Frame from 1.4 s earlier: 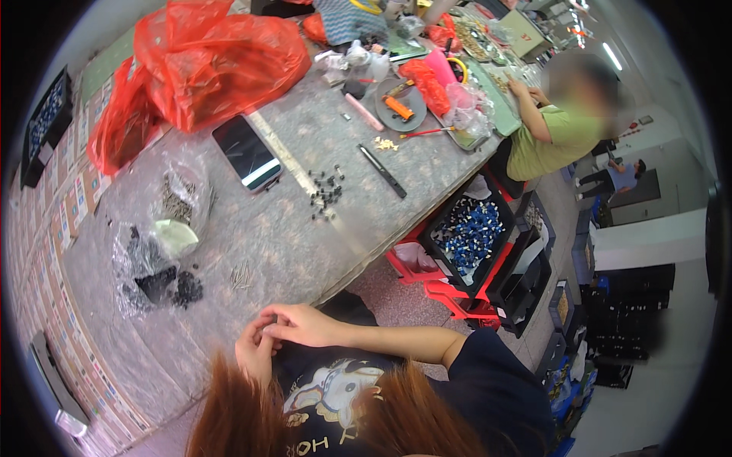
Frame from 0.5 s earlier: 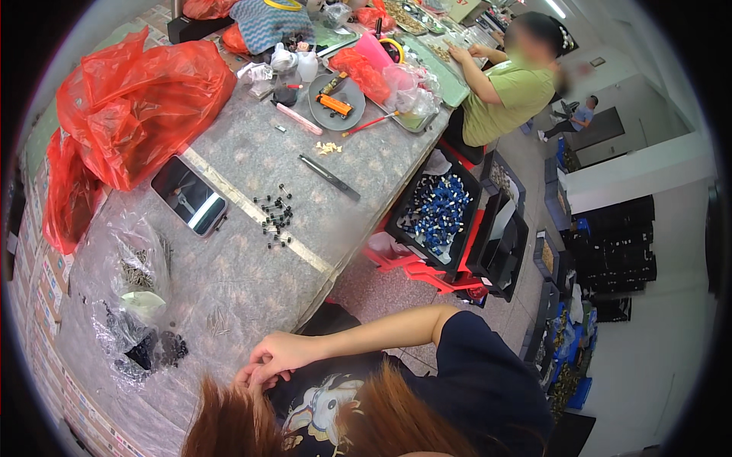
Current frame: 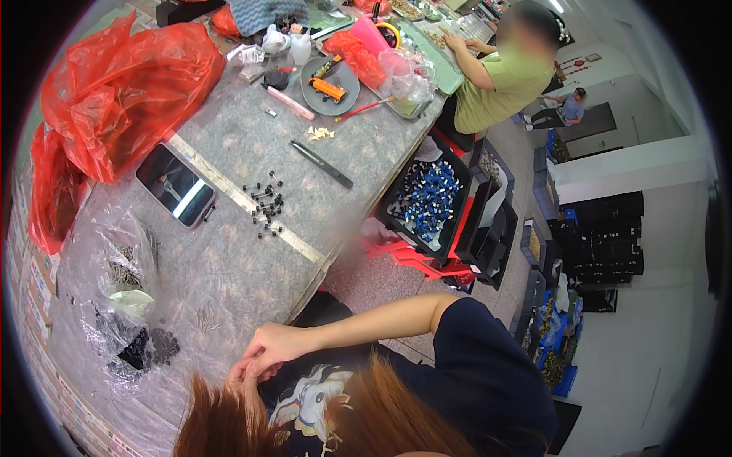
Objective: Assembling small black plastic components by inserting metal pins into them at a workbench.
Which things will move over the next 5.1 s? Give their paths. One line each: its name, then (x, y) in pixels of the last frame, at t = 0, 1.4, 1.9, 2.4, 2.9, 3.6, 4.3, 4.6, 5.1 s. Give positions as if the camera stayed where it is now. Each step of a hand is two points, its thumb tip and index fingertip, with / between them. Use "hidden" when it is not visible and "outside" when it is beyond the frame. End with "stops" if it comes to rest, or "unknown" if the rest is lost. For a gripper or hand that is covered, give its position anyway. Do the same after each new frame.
small black plastic wheel: hidden (257, 383) (256, 382) hidden hidden (243, 368) (243, 377) (239, 376) (245, 383)
small black plastic wheel: hidden (271, 366) (271, 363) hidden hidden (246, 350) (258, 355) (253, 357) (256, 362)
thin metal pin: hidden (264, 372) (264, 370) (264, 355) (257, 356) (247, 357) (252, 363) (247, 364) (251, 369)
left hand: (258, 361)/(261, 358) (248, 379)/(255, 373) (256, 382)/(254, 370) (252, 370)/(254, 358) (249, 361)/(251, 350) (251, 369)/(241, 360) (248, 378)/(242, 367) (241, 380)/(240, 365) (244, 382)/(250, 375)
right hand: (253, 371)/(256, 374) (278, 369)/(262, 363) (278, 367)/(263, 359) (268, 350)/(261, 347) (256, 325)/(268, 322) (245, 349)/(261, 361) (261, 355)/(249, 352) (259, 361)/(244, 354) (263, 368)/(243, 358)

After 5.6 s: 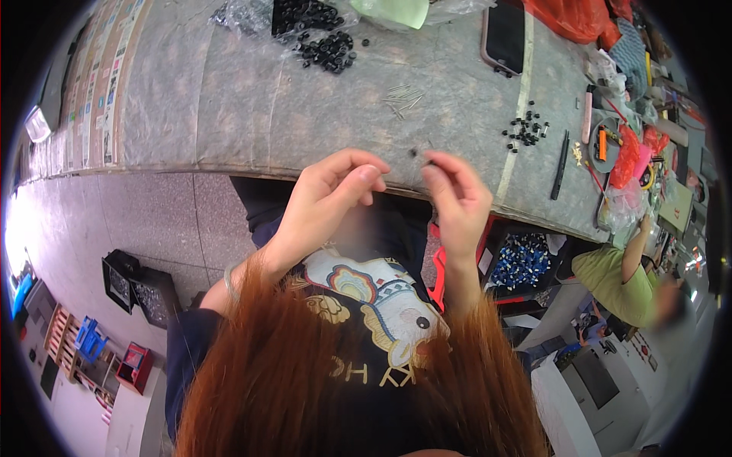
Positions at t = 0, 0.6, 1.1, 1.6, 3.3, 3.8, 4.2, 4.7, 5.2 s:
small black plastic wheel: (413, 152) (395, 123) (381, 102) stops
small black plastic wheel: hidden hidden (335, 80) (366, 134) (353, 146) (340, 143) (331, 142) (353, 150) (363, 159)
left hand: (375, 174)/(381, 173) (344, 78)/(340, 69) (333, 87)/(327, 76) (348, 132)/(369, 126) (356, 154)/(359, 141) (313, 131)/(318, 119) (328, 150)/(334, 132) (351, 159)/(355, 139) (357, 164)/(364, 149)
right hand: (433, 170)/(435, 155) (445, 134)/(455, 127) (406, 115)/(413, 113) (416, 138)/(415, 131) (380, 155)/(380, 139) (355, 143)/(359, 133) (361, 147)/(365, 142) (373, 157)/(371, 149) (380, 159)/(371, 149)

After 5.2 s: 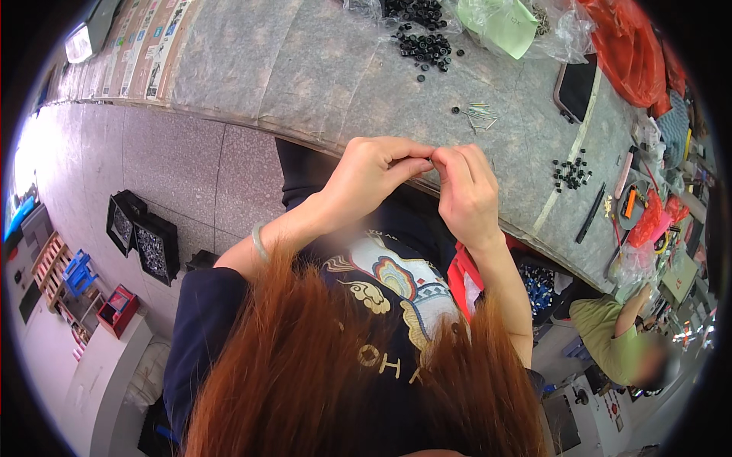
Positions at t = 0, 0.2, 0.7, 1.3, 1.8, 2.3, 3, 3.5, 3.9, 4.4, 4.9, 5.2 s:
small black plastic wheel: (455, 110) (455, 110) (455, 110) (451, 126) (452, 137) (454, 139) (455, 142) (450, 151) stops
thin metal pin: (437, 153) (440, 154) (441, 159) (437, 127) (444, 138) (444, 141) (445, 148) (450, 165) (445, 159) stops
left hand: (423, 163)/(432, 151) (430, 160)/(436, 144) (425, 158)/(431, 150) (422, 132)/(424, 127) (430, 141)/(435, 131) (429, 142)/(434, 132) (441, 158)/(438, 146) (450, 181)/(454, 148) (449, 177)/(453, 144) (447, 173)/(452, 144) unknown
right hand: (444, 164)/(441, 153) (447, 160)/(453, 146) (445, 161)/(452, 142) (454, 133)/(458, 122) (449, 147)/(452, 130) (450, 147)/(456, 132) (463, 145)/(457, 136) (462, 149)/(464, 140) (458, 154)/(463, 142) (455, 155)/(470, 146) stops

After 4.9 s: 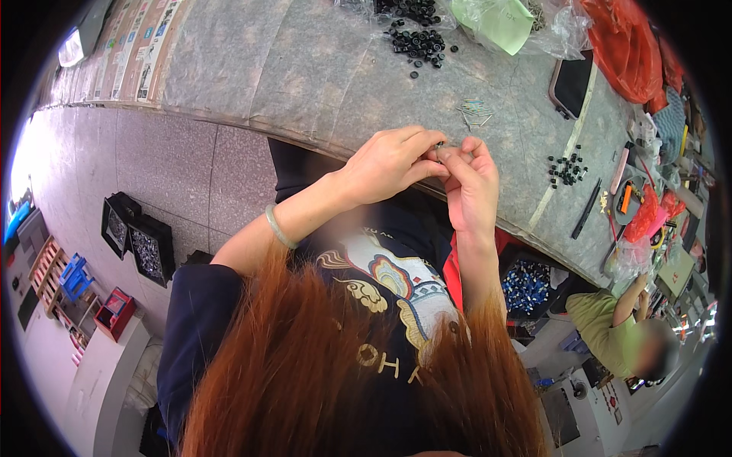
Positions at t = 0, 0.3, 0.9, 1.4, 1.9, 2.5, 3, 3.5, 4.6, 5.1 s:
small black plastic wheel: (440, 144) (441, 145) (431, 163) (440, 163) hidden hidden hidden hidden (443, 185) (460, 195)
thin metal pin: (438, 154) (438, 155) hidden hidden hidden hidden hidden hidden (440, 196) (447, 192)
right hand: (447, 151)/(465, 145) (450, 153)/(464, 147) (434, 186)/(432, 167) (446, 183)/(444, 162) (449, 176)/(446, 154) (430, 176)/(422, 160) (429, 179)/(421, 165) (430, 175)/(419, 163) (454, 197)/(445, 173) (457, 205)/(459, 180)

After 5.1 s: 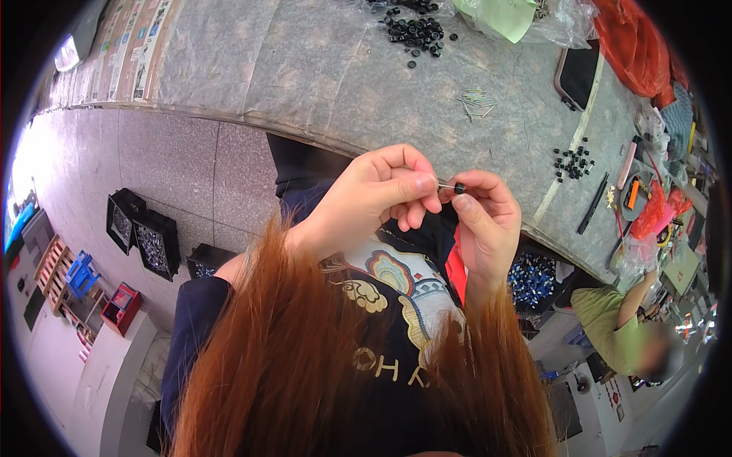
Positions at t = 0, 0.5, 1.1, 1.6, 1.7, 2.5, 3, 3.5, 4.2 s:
small black plastic wheel: (460, 189) (439, 168) hidden hidden hidden (466, 182) (469, 196) (468, 199) hidden
small black plastic wheel: hidden hidden hidden hidden hidden (445, 169) (442, 193) (443, 197) hidden
thin metal pin: (446, 186) hidden hidden hidden hidden (454, 175) (455, 195) (455, 200) hidden
left hand: (428, 181)/(427, 177) (417, 151)/(425, 148) (456, 177)/(453, 168) (454, 177)/(452, 177) (453, 178)/(452, 176) (431, 175)/(436, 151) (436, 204)/(440, 184) (438, 208)/(439, 194) (452, 179)/(446, 150)
right hand: (457, 199)/(459, 173) (450, 179)/(445, 169) (449, 176)/(441, 175) (444, 180)/(439, 181) (445, 178)/(438, 180) (478, 179)/(465, 171) (494, 194)/(466, 182) (482, 203)/(460, 184) (450, 158)/(443, 155)

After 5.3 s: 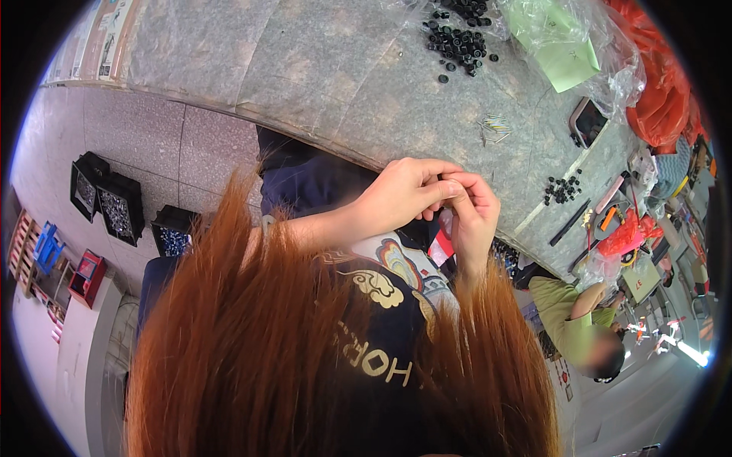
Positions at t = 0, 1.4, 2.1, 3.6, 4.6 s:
left hand: (457, 187)/(462, 181) (445, 245)/(446, 225) (447, 255)/(443, 235) (411, 201)/(420, 198) (412, 207)/(418, 205)
right hand: (452, 182)/(446, 179) (474, 241)/(469, 221) (479, 234)/(466, 226) (414, 207)/(413, 178) (415, 206)/(412, 188)

